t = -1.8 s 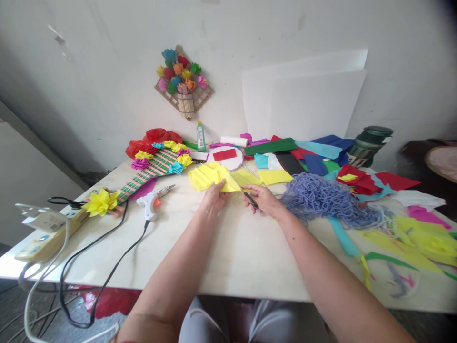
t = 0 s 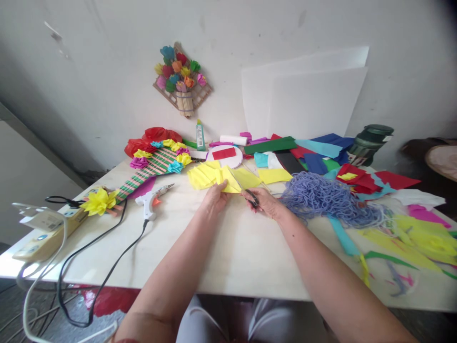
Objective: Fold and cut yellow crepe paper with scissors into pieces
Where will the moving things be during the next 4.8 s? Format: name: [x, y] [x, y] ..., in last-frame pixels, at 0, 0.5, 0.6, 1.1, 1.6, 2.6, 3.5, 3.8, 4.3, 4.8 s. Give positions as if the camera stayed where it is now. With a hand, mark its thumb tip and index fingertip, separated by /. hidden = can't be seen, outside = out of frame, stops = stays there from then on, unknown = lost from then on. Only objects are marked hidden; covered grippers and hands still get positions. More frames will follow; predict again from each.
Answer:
right hand: [242, 195]/[246, 199] [241, 197]/[244, 198] [241, 197]/[244, 196] [244, 194]/[247, 193] [243, 196]/[247, 188] [246, 194]/[247, 200] [244, 196]/[245, 197] [243, 196]/[244, 198] [241, 198]/[243, 198] [244, 197]/[247, 201]

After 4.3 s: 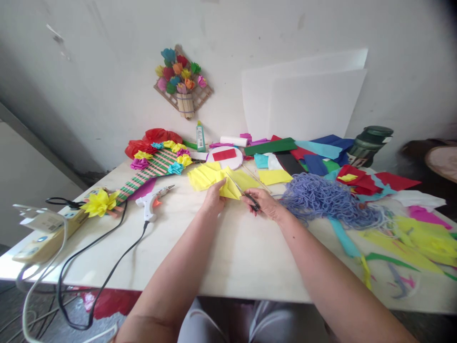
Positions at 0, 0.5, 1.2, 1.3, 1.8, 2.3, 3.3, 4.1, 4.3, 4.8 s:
right hand: [242, 199]/[244, 199] [245, 198]/[248, 202] [241, 198]/[244, 199] [242, 198]/[244, 200] [240, 199]/[242, 199] [241, 197]/[241, 194] [240, 195]/[241, 191] [243, 194]/[242, 188] stops

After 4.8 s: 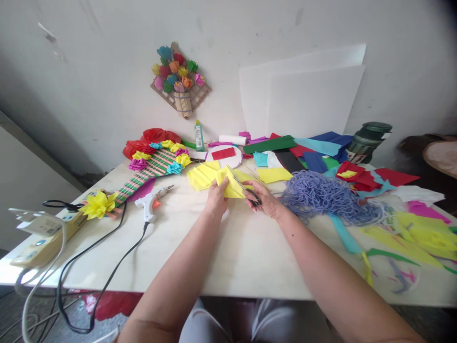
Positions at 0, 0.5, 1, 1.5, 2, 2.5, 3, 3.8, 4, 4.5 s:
right hand: [244, 192]/[241, 185] [245, 193]/[242, 185] [242, 196]/[250, 172] [241, 195]/[248, 174] [241, 194]/[245, 174] [243, 192]/[245, 175] [245, 191]/[244, 175] [247, 194]/[241, 189] [246, 194]/[241, 195] [246, 195]/[247, 200]

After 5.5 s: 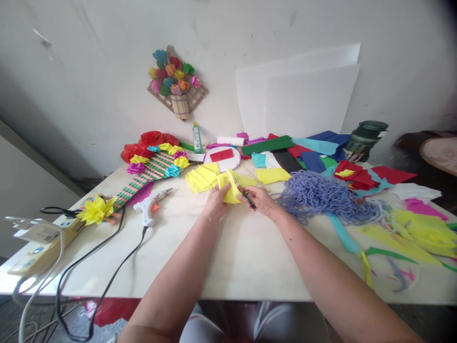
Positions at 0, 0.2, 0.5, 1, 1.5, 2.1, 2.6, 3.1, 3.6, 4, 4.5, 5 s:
right hand: [240, 198]/[240, 197] [241, 195]/[243, 198] [241, 194]/[244, 198] [240, 194]/[244, 198] [243, 192]/[245, 198] [241, 192]/[246, 197] [242, 192]/[246, 197] [244, 190]/[248, 198] [244, 190]/[247, 196] [244, 188]/[244, 195] [244, 189]/[244, 194] [247, 189]/[247, 190]

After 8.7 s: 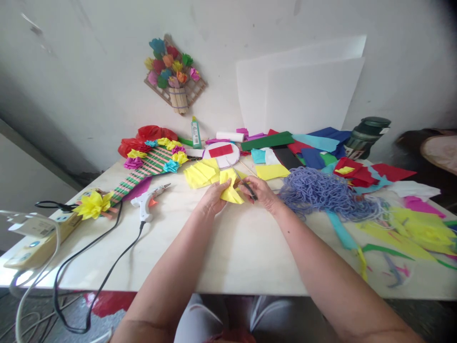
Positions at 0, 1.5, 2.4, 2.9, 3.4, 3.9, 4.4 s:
black-handled scissors: [245, 186] [244, 187] [249, 176] [271, 173] [264, 179] [271, 183] [271, 183]
yellow crepe paper strip: [242, 175] [242, 175] [242, 175] [242, 175] [242, 175] [247, 188] [266, 173]
left hand: [232, 181]/[233, 177] [232, 181]/[233, 178] [225, 178]/[225, 175] [223, 178]/[223, 176] [224, 177]/[226, 179] stops
right hand: [241, 186]/[240, 186] [240, 186]/[239, 187] [249, 180]/[248, 178] [268, 182]/[272, 183] [266, 184]/[269, 183] [251, 189]/[246, 183] [267, 171]/[286, 153]

